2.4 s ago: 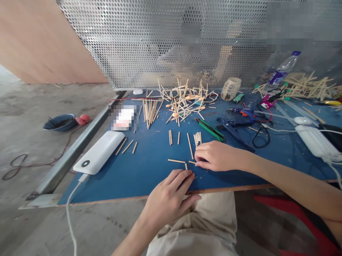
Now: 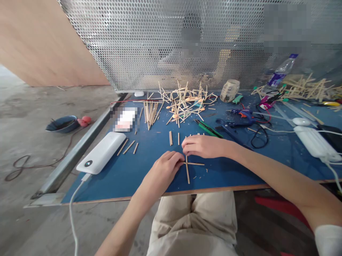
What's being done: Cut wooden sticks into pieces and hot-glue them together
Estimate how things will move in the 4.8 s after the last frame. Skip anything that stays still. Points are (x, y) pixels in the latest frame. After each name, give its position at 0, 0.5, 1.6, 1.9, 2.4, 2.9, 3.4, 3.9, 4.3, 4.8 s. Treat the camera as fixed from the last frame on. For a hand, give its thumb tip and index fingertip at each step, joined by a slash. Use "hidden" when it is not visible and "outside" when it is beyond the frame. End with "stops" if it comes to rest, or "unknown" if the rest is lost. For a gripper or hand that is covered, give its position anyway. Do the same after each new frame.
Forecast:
short wooden stick: hidden (190, 140) (190, 139) (192, 139) (195, 139) (196, 138) (192, 132) (181, 136) (182, 141) (182, 141)
left hand: (182, 162)/(184, 163) (187, 113)/(186, 113) (192, 148)/(190, 135) (195, 148)/(192, 136) (198, 149)/(194, 135) (199, 148)/(195, 135) (194, 140)/(191, 129) (184, 147)/(180, 133) (185, 134)/(179, 128) (196, 146)/(196, 134)
right hand: (188, 155)/(187, 157) (200, 137)/(197, 134) (196, 146)/(198, 134) (196, 146)/(197, 136) (199, 146)/(198, 137) (199, 144)/(195, 130) (198, 144)/(193, 128) (197, 146)/(192, 131) (197, 146)/(192, 131) (202, 139)/(203, 135)

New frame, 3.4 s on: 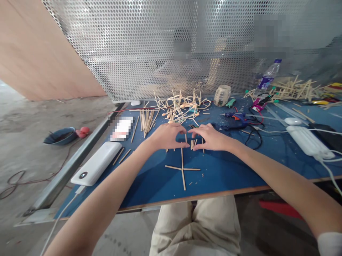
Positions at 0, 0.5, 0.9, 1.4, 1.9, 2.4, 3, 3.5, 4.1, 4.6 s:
short wooden stick: (186, 138) (175, 143) (176, 146) stops
bunch of tiny wooden pieces: (193, 144) (193, 144) (193, 144) (193, 144) (193, 143) (193, 143) (192, 142) (192, 137) (191, 130) (193, 131)
left hand: (189, 146)/(185, 135) (179, 153)/(176, 139) (180, 140)/(174, 135) (192, 151)/(191, 139) (195, 150)/(192, 142) (196, 151)/(195, 144) (196, 150)/(194, 141) (194, 144)/(193, 135) (193, 137)/(193, 126) (195, 138)/(197, 126)
right hand: (193, 149)/(188, 134) (192, 151)/(187, 136) (192, 151)/(187, 137) (197, 144)/(198, 140) (196, 143)/(196, 142) (197, 145)/(198, 145) (200, 133)/(195, 134) (199, 123)/(197, 124) (192, 130)/(191, 130) (192, 132)/(190, 133)

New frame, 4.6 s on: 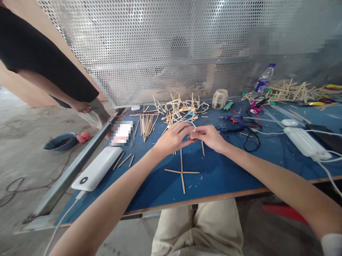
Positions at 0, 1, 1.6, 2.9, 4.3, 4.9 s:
bunch of tiny wooden pieces: (192, 134) (192, 136) (188, 143) (189, 146) stops
thin wooden stick: (203, 149) (203, 149) (203, 149) hidden hidden (188, 138)
left hand: (194, 142)/(196, 130) (192, 140)/(192, 130) (192, 149)/(191, 141) (168, 160)/(167, 143) (162, 159)/(161, 146) (176, 138)/(170, 136)
right hand: (191, 135)/(189, 136) (189, 138)/(189, 142) (203, 145)/(202, 146) (196, 140)/(192, 144) (200, 141)/(192, 146) (195, 138)/(190, 138)

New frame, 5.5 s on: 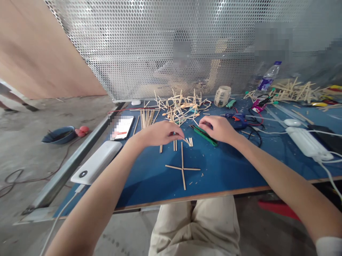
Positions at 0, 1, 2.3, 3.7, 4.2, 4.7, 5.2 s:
green utility knife: (205, 135) (202, 133) (204, 149) stops
thin wooden stick: (185, 140) (189, 154) stops
left hand: (183, 139)/(185, 141) (187, 151)/(188, 153) (186, 151)/(188, 154) (186, 150)/(187, 153) (188, 151)/(188, 153) stops
right hand: (200, 127)/(201, 127) (204, 141)/(201, 138) (198, 155)/(211, 149) stops

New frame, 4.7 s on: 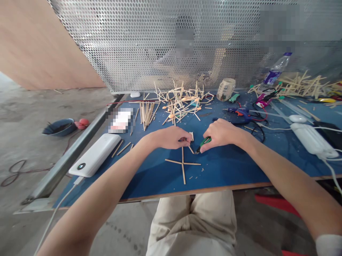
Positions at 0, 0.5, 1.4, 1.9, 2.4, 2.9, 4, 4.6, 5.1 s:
green utility knife: (205, 143) (204, 143) (204, 146) (207, 143) (207, 143) (207, 142) (205, 139) (203, 142) (196, 152)
thin wooden stick: (191, 149) (191, 148) (191, 149) (192, 149) (192, 148) (192, 148) (186, 145) (203, 158) (203, 158)
left hand: (188, 145)/(188, 147) (189, 144)/(188, 147) (188, 145)/(187, 148) (189, 144)/(188, 146) (190, 144)/(189, 145) (190, 144)/(189, 146) (190, 142)/(183, 143) (189, 138)/(187, 136) (176, 129)/(175, 129)
right hand: (200, 152)/(213, 143) (199, 151)/(214, 144) (202, 155)/(211, 147) (206, 153)/(209, 145) (207, 153)/(210, 145) (207, 151)/(211, 143) (204, 148)/(212, 140) (202, 151)/(211, 143) (196, 154)/(198, 149)

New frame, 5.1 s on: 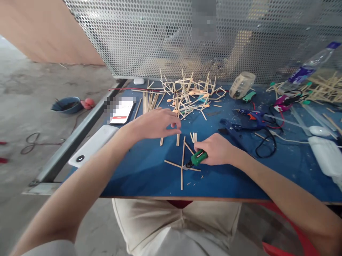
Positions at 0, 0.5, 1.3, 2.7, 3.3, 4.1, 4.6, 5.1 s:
green utility knife: (197, 158) (197, 154) (199, 156) (209, 125) (213, 129) (219, 136) stops
long wooden stick: (137, 111) (137, 111) hidden hidden (187, 148) (187, 160) (187, 161) (186, 163)
small bunch of wooden sticks: (122, 146) (122, 146) (122, 146) (122, 146) (122, 146) (129, 145) (132, 145) (146, 147)
left hand: (180, 132)/(178, 131) (176, 129)/(178, 129) (161, 119)/(160, 115) unknown
right hand: (198, 160)/(200, 155) (199, 158)/(198, 153) (205, 157)/(203, 158) (209, 130)/(207, 124) (200, 147)/(191, 137) (201, 153)/(193, 154) stops

